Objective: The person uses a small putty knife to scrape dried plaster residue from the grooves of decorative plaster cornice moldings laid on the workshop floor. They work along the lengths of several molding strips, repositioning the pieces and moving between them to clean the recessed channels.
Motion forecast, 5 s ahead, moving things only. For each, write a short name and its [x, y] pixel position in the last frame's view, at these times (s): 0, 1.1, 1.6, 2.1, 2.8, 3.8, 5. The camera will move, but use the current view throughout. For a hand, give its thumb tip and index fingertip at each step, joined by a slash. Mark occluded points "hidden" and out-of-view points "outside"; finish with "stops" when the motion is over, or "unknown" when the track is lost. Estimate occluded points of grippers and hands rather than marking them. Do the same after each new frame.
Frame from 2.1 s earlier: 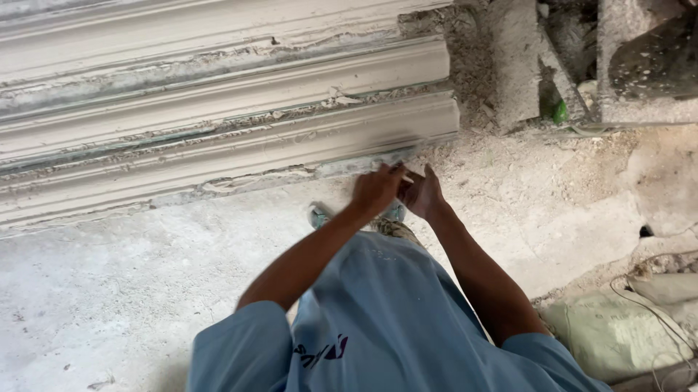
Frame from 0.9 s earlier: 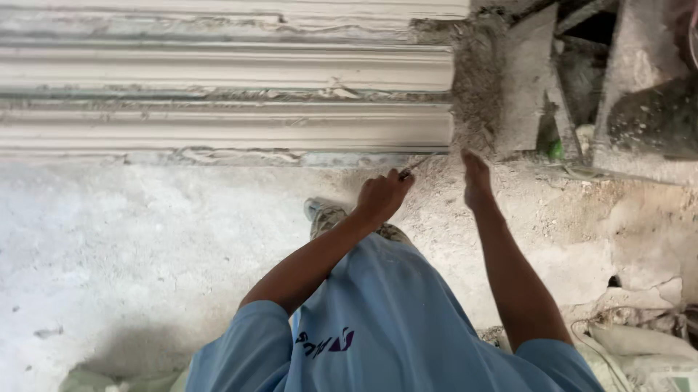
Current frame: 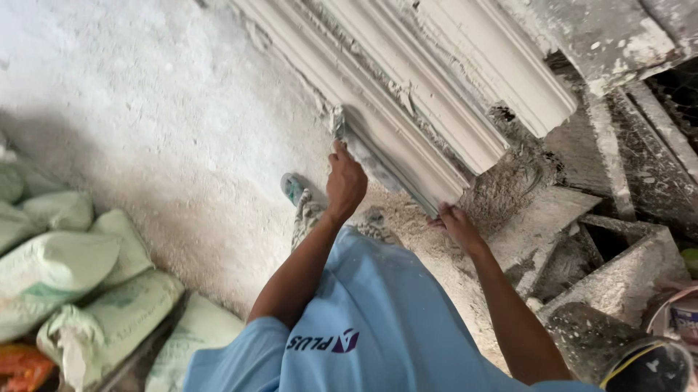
small putty knife with purple handle: [339, 133] [288, 152] [245, 35] [252, 48] [234, 41] [230, 21] [203, 5]
left hand: [359, 164]/[340, 142] [297, 162]/[283, 150] [254, 64]/[243, 41] [260, 82]/[249, 59] [246, 67]/[230, 51] [238, 37]/[227, 21] [192, 14]/[197, 11]
right hand: [438, 197]/[426, 211] [457, 182]/[462, 183] [282, 44]/[284, 26] [272, 28]/outside [264, 24]/outside [269, 30]/[267, 4] [292, 44]/[290, 29]

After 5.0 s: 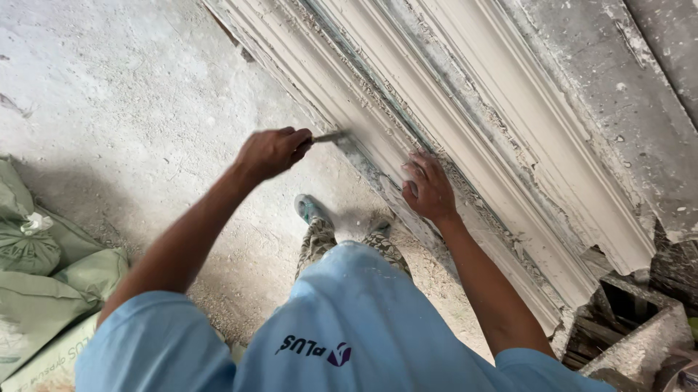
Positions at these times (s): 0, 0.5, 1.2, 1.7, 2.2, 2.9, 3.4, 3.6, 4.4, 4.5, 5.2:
small putty knife with purple handle: [318, 138] [343, 146] [346, 152] [326, 129] [298, 94] [280, 74] [269, 71] outside outside outside outside
left hand: [309, 148]/[311, 141] [357, 168]/[337, 144] [357, 160]/[334, 138] [341, 141]/[316, 113] [314, 119]/[295, 98] [292, 93]/[274, 72] [276, 85]/[256, 54] [209, 8]/outside outside outside outside
right hand: [406, 181]/[406, 168] [374, 146]/[375, 120] [371, 146]/[372, 120] [363, 134]/[362, 105] [342, 105]/[337, 81] [348, 108]/[343, 84] [338, 99]/[336, 76] [290, 52]/[288, 28] [265, 32]/[261, 4] [248, 15]/outside outside

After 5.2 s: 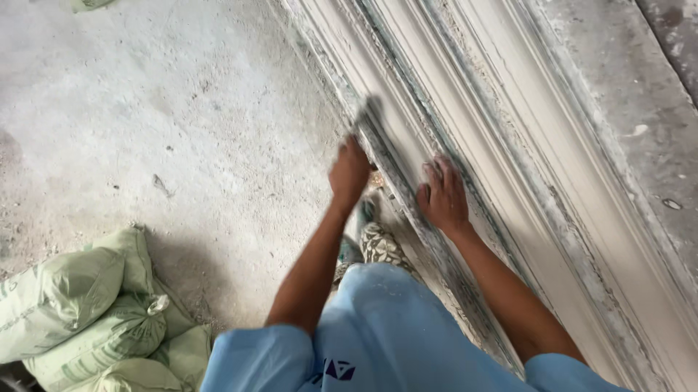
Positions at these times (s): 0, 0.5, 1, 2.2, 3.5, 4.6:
small putty knife with purple handle: [358, 123] [348, 132] [315, 50] outside outside outside
left hand: [358, 139]/[348, 129] [356, 160]/[341, 140] [324, 81]/[314, 69] outside outside outside
right hand: [423, 182]/[428, 162] [376, 95]/[376, 72] [380, 105]/[379, 79] outside outside outside

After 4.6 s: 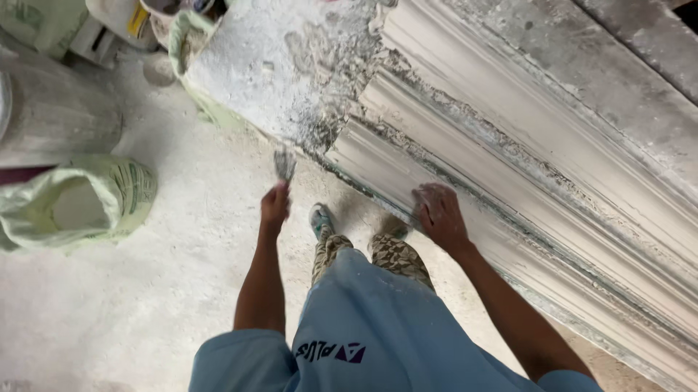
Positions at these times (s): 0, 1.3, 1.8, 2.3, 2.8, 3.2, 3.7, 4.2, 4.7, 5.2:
small putty knife with purple handle: [284, 176] [372, 148] [371, 150] [397, 143] [376, 163] [382, 162] [413, 186] [469, 217] [603, 304] [663, 343]
left hand: [285, 177]/[292, 194] [352, 155]/[352, 145] [346, 150]/[350, 142] [380, 165]/[363, 144] [353, 157]/[369, 151] [364, 151]/[383, 158] [396, 177]/[411, 184] [453, 206]/[467, 210] [594, 295]/[596, 292] [651, 332]/[660, 333]
right hand: [422, 207]/[419, 193] [381, 165]/[375, 146] [382, 165]/[376, 148] [397, 173]/[401, 147] [476, 259]/[525, 273] [479, 267]/[527, 292] [473, 266]/[518, 292] [486, 272]/[533, 296] [523, 301]/[535, 297] [594, 333]/[614, 345]

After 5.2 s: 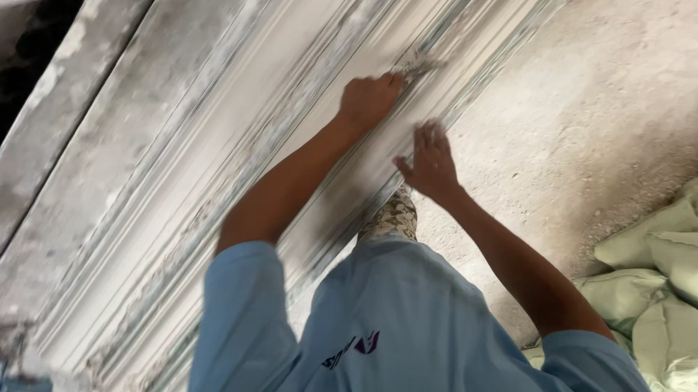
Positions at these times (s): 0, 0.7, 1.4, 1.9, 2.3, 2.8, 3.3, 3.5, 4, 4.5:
small putty knife with purple handle: [412, 73] outside outside outside outside outside outside outside outside [553, 110]
left hand: [395, 87]/[399, 74] outside outside outside outside outside outside outside outside [581, 110]/[554, 121]
right hand: [391, 155]/[418, 121] outside outside outside outside outside outside outside outside [542, 50]/[533, 57]

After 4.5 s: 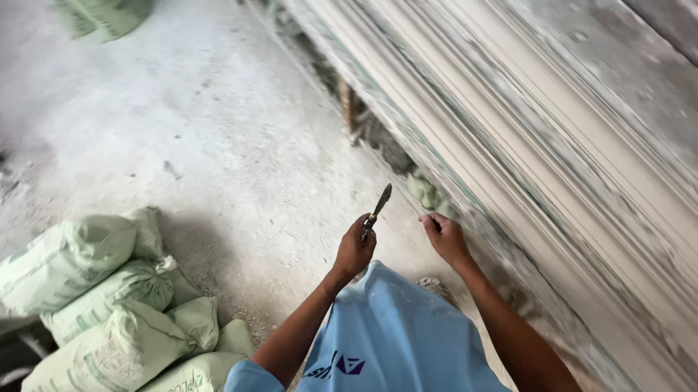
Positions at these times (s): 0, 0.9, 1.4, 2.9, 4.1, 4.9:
small putty knife with purple handle: [375, 213] [286, 97] [263, 33] outside outside outside
left hand: [371, 233]/[367, 215] [291, 108]/[280, 94] [268, 46]/[259, 37] outside outside outside/[276, 2]
right hand: [423, 219]/[420, 218] [319, 102]/[322, 107] [305, 30]/[304, 28] outside [299, 36]/[316, 23] [313, 40]/[343, 42]

